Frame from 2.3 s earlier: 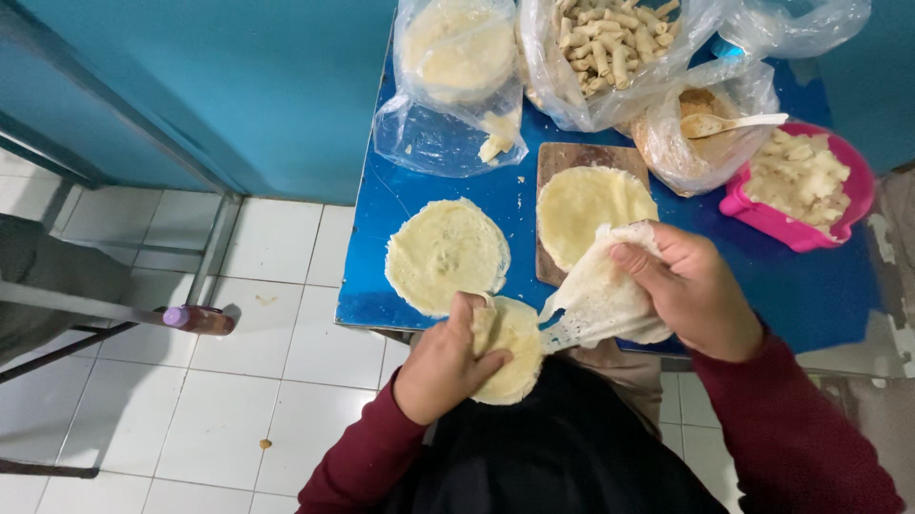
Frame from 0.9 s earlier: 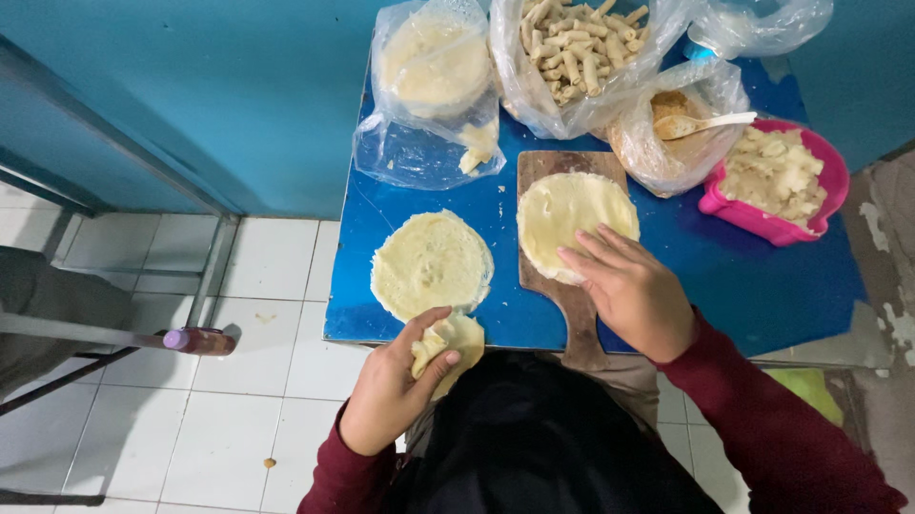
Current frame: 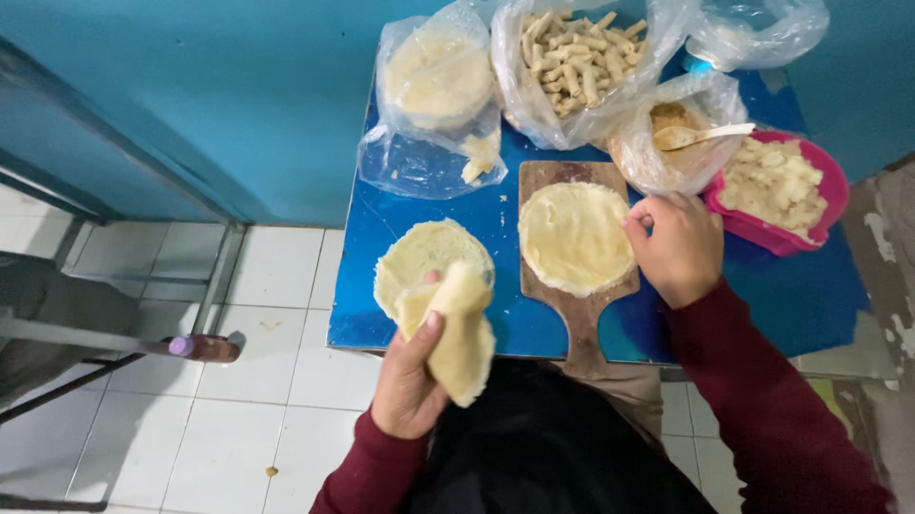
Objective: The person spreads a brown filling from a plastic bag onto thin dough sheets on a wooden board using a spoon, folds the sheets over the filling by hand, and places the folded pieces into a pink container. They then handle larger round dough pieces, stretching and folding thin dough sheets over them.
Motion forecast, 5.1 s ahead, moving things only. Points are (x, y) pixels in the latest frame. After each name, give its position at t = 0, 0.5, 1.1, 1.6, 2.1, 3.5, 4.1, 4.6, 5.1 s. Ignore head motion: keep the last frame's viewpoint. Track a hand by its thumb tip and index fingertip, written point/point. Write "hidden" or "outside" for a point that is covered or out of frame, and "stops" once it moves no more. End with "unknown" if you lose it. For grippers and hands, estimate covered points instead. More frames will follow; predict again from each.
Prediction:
thin round dough sheet: hidden hidden hidden hidden hidden (548, 310) (569, 319) (619, 303) (579, 231)
thin round dough sheet: (455, 328) (500, 308) (512, 309) (514, 310) (522, 301) (516, 330) (510, 336) (445, 311) (397, 313)
left hand: (432, 317)/(438, 275) (456, 319)/(465, 270) (509, 351)/(474, 271) (495, 355)/(450, 269) (507, 357)/(503, 278) (510, 323)/(511, 302) (481, 304)/(515, 294) (370, 297)/(407, 279) (341, 307)/(369, 281)
right hand: (626, 220)/(637, 221) (606, 225)/(605, 195) (531, 362)/(541, 332) (560, 311)/(552, 309) (520, 361)/(537, 317) (564, 313)/(537, 280) (595, 304)/(558, 287) (675, 278)/(647, 265) (586, 254)/(563, 223)

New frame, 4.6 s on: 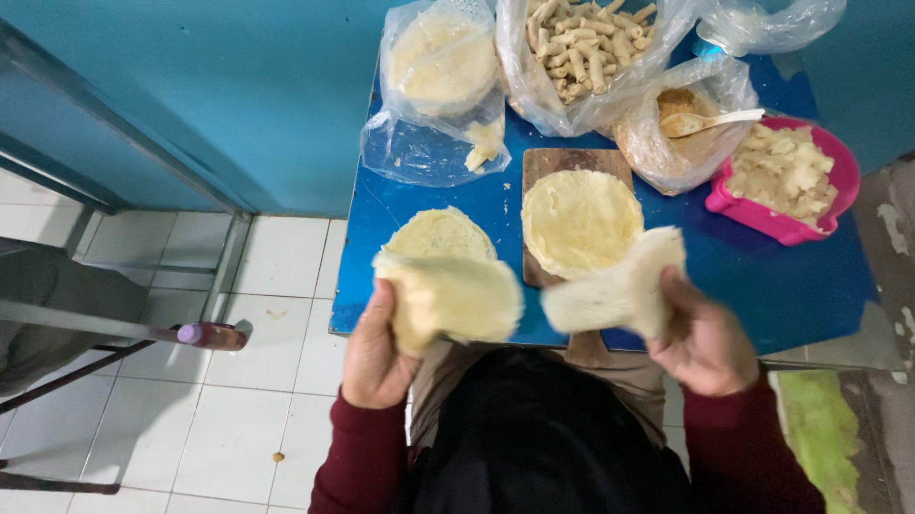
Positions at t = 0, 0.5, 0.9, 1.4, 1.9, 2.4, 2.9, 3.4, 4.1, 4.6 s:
thin round dough sheet: (623, 293) (581, 218) (579, 219) (571, 225) (575, 227) (576, 226) (575, 226) (577, 226) (576, 226) (581, 218)
thin round dough sheet: (448, 298) (398, 298) (412, 300) (507, 364) (519, 346) (515, 349) stops
left hand: (373, 285)/(411, 267) (344, 293)/(372, 268) (369, 290)/(400, 269) (514, 302)/(516, 290) (562, 284)/(555, 261) (568, 277)/(557, 263) (566, 276)/(558, 259) (568, 276)/(559, 259) (565, 278)/(558, 261) (571, 281)/(564, 242)
right hand: (681, 267)/(653, 255) (591, 242)/(567, 211) (591, 266)/(564, 233) (566, 227)/(561, 218) (558, 214)/(564, 210) (560, 212)/(562, 208) (573, 220)/(573, 215) (562, 216)/(564, 212) (564, 209)/(572, 206) (732, 98)/(723, 121)

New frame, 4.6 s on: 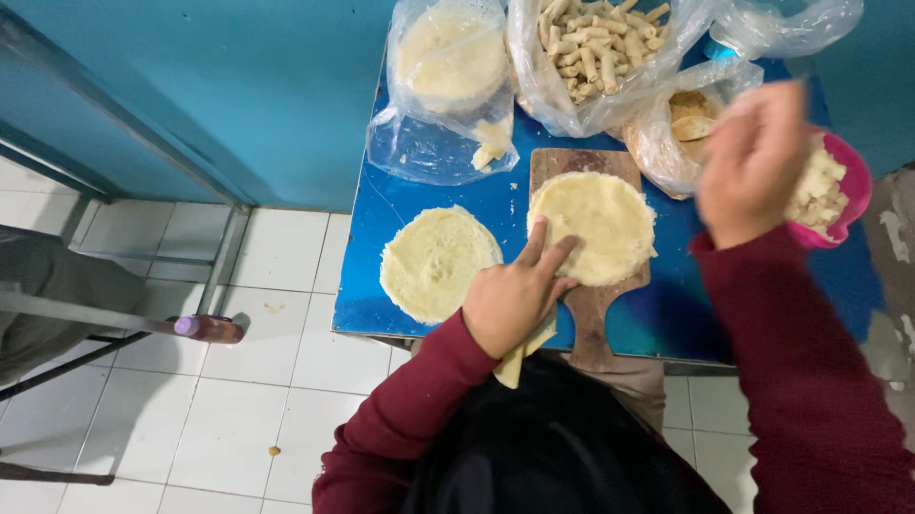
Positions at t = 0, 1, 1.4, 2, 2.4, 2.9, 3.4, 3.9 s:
thin round dough sheet: (523, 351) (638, 289) (601, 237) (599, 234) (595, 225) stops
stack of round dough sheets: (440, 264) (440, 264) (440, 264) (440, 264) (449, 267) (468, 260) (546, 274) (583, 302)
left hand: (576, 284)/(570, 244) (577, 276)/(575, 251) (549, 216)/(538, 215) (528, 211)/(513, 195) (431, 249)/(395, 220) (458, 248)/(451, 231) (498, 264)/(506, 238) (568, 305)/(558, 292)
right hand: (745, 102)/(735, 125) (634, 233)/(621, 230) (595, 187)/(597, 167) (601, 183)/(603, 157) (600, 181)/(602, 157) (576, 230)/(577, 195) (599, 271)/(575, 273) (587, 302)/(582, 292)

